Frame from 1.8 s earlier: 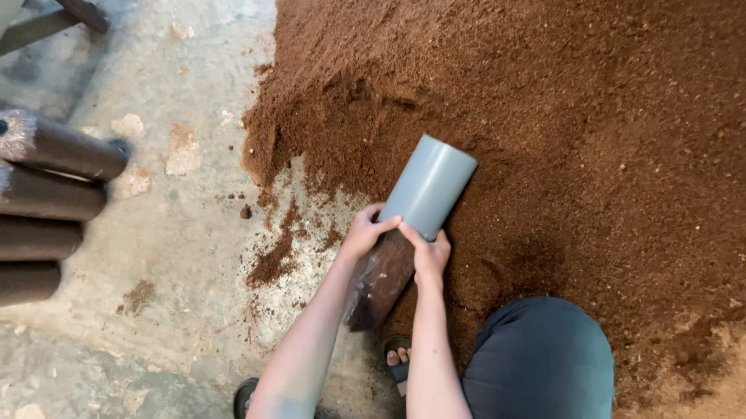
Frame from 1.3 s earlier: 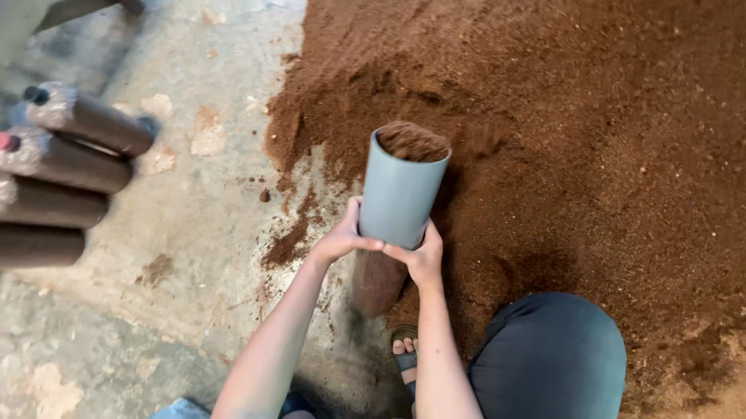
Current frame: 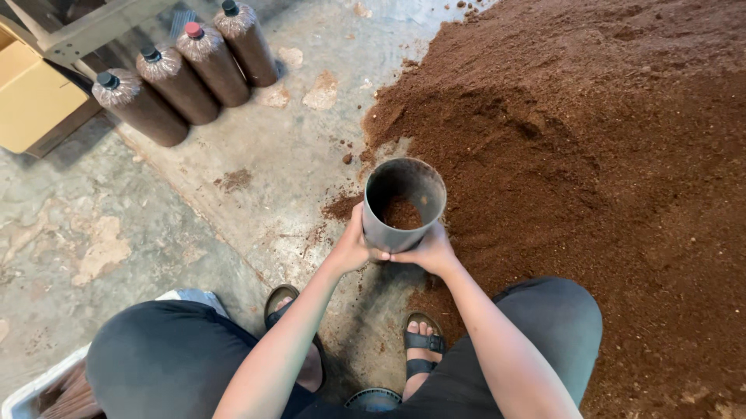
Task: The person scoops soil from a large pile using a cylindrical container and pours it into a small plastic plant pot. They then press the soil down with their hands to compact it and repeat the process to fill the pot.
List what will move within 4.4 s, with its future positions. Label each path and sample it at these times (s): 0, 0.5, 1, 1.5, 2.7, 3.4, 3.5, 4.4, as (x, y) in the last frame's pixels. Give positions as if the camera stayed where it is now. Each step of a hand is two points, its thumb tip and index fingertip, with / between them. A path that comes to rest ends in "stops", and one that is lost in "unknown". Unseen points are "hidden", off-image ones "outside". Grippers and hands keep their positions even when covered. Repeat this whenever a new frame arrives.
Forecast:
gray cylindrical pipe scoop: (403, 205) (394, 205) (393, 206) (401, 208) (443, 173) (435, 157) (435, 162) (422, 201)
left hand: (393, 261)/(374, 200) (387, 263)/(365, 194) (386, 265)/(360, 189) (390, 265)/(369, 194) (366, 222)/(363, 206) (362, 231)/(356, 243) (362, 230)/(356, 243) (361, 226)/(361, 234)
right hand: (388, 260)/(405, 210) (386, 266)/(404, 214) (386, 260)/(403, 211) (385, 263)/(402, 215) (444, 190)/(472, 170) (418, 185)/(473, 127) (417, 198)/(462, 135) (431, 254)/(437, 164)

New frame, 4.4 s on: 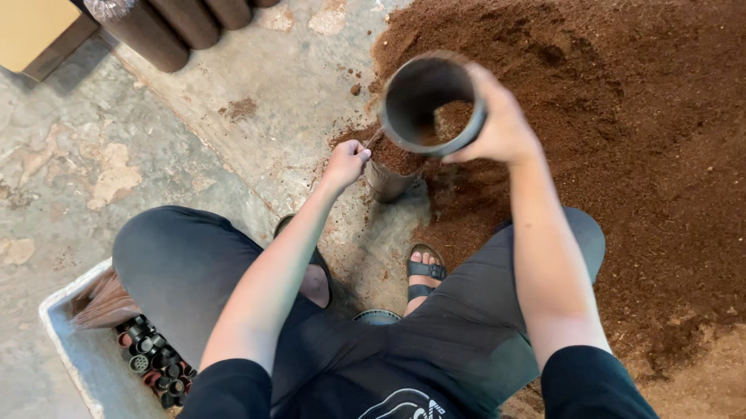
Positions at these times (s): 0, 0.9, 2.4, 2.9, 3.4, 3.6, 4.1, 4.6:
gray cylindrical pipe scoop: (434, 105) (418, 119) (446, 141) stops
clear plastic bag of soil: (394, 166) (389, 167) (399, 160) (386, 152) (379, 156) (381, 149) (374, 163) (376, 169)
left hand: (368, 152)/(368, 160) (367, 152)/(361, 159) (379, 171)/(375, 185) (359, 146)/(353, 157) (359, 158)/(355, 167) (354, 140)/(352, 151) (361, 172)/(353, 182) (360, 174)/(348, 178)
right hand: (439, 165)/(451, 67) (428, 170)/(440, 81) (427, 139)/(433, 147) (422, 154)/(422, 164) (405, 147)/(414, 158) (412, 145)/(421, 159) (396, 152)/(406, 165) (387, 172)/(411, 180)

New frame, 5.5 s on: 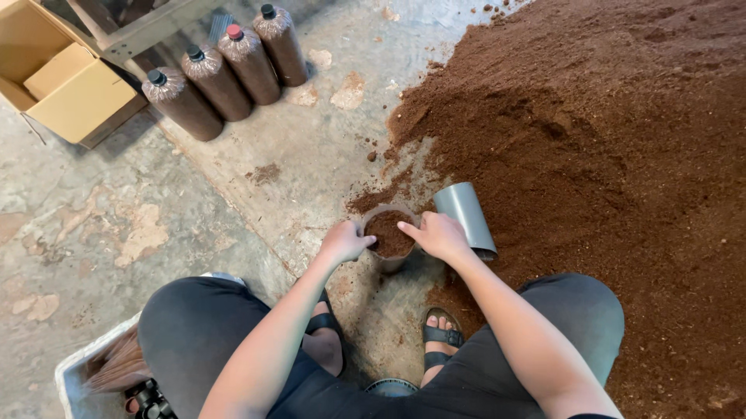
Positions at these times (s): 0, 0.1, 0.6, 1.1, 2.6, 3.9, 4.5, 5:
clear plastic bag of soil: (389, 236) (390, 235) (393, 223) (387, 226) (397, 241) (404, 231) (395, 228) (397, 243)
left hand: (377, 243)/(365, 250) (374, 237)/(368, 247) (377, 203)/(367, 213) (368, 224)/(366, 228) (372, 244)/(368, 251) (380, 220)/(373, 233) (373, 228)/(369, 226) (379, 236)/(375, 235)
right hand: (399, 226)/(424, 240) (400, 222)/(420, 237) (416, 241)/(421, 255) (406, 216)/(415, 230) (426, 235)/(428, 244) (429, 224)/(435, 234) (416, 220)/(420, 228) (423, 252)/(438, 265)

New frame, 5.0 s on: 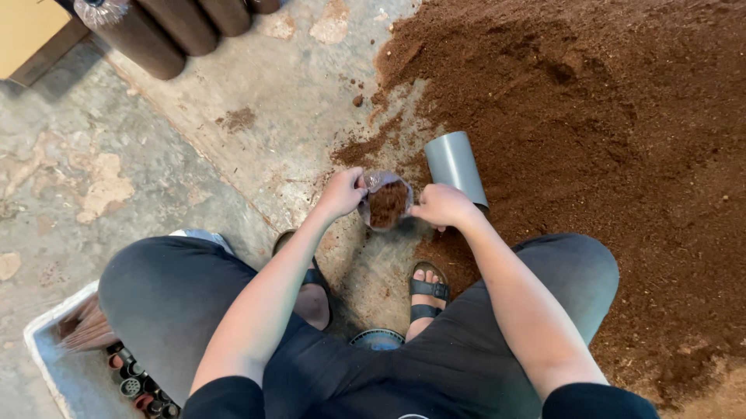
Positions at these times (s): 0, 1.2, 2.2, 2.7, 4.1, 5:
left hand: (367, 194)/(363, 193) (360, 181)/(359, 186) (384, 195)/(376, 193) (378, 203)/(380, 183) (388, 203)/(385, 190) (374, 182)/(376, 169)
right hand: (414, 211)/(429, 225) (425, 183)/(426, 194) (374, 226)/(378, 162) (373, 220)/(392, 155) (374, 195)/(370, 185) (379, 190)/(374, 176)

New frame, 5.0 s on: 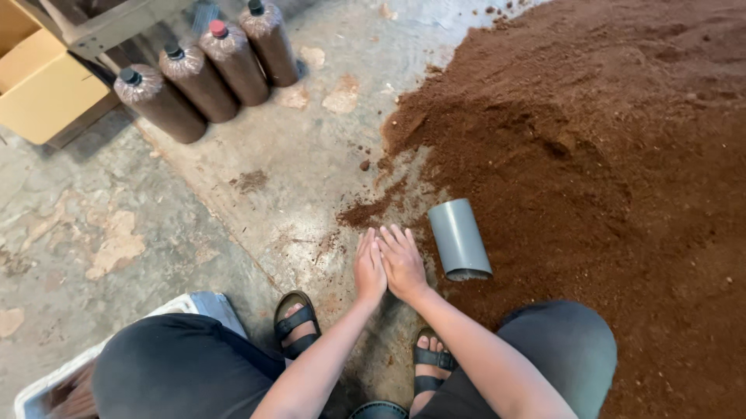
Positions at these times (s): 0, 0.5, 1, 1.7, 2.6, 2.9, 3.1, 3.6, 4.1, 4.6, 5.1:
clear plastic bag of soil: (386, 265) (391, 261) (382, 256) (383, 259) (381, 258) (380, 256) (381, 260) (378, 251) stops
left hand: (375, 246)/(377, 232) (365, 238)/(373, 234) (369, 240)/(370, 244) (359, 269)/(365, 225) (377, 258)/(373, 258) (382, 256)/(373, 255) (386, 258)/(380, 258) (383, 259)/(380, 257) (397, 264)/(390, 258) (373, 233)/(378, 223) (376, 238)/(380, 224)
right hand: (380, 254)/(375, 239) (418, 228)/(410, 216) (388, 235)/(382, 235) (410, 271)/(408, 226) (365, 278)/(380, 225) (370, 267)/(377, 231) (378, 259)/(375, 231) (369, 260)/(377, 222) (387, 253)/(375, 230) (377, 235)/(373, 223) (379, 244)/(378, 225)

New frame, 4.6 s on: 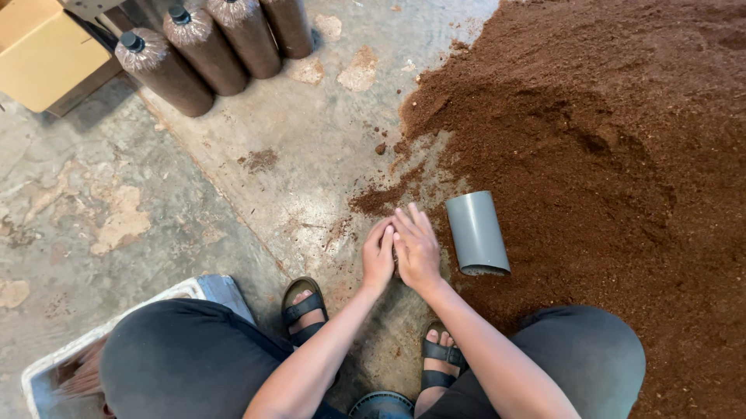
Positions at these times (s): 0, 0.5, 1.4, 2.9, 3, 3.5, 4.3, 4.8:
left hand: (390, 230)/(396, 220) (393, 235)/(397, 220) (387, 223)/(387, 227) (399, 255)/(403, 254) (396, 256)/(402, 256) (386, 228)/(392, 220) (384, 227)/(381, 213) (396, 223)/(396, 226)
right hand: (394, 234)/(390, 220) (395, 242)/(395, 221) (402, 218)/(394, 225) (390, 260)/(391, 218) (394, 257)/(389, 226) (386, 242)/(381, 230) (404, 235)/(408, 212) (409, 223)/(404, 224)

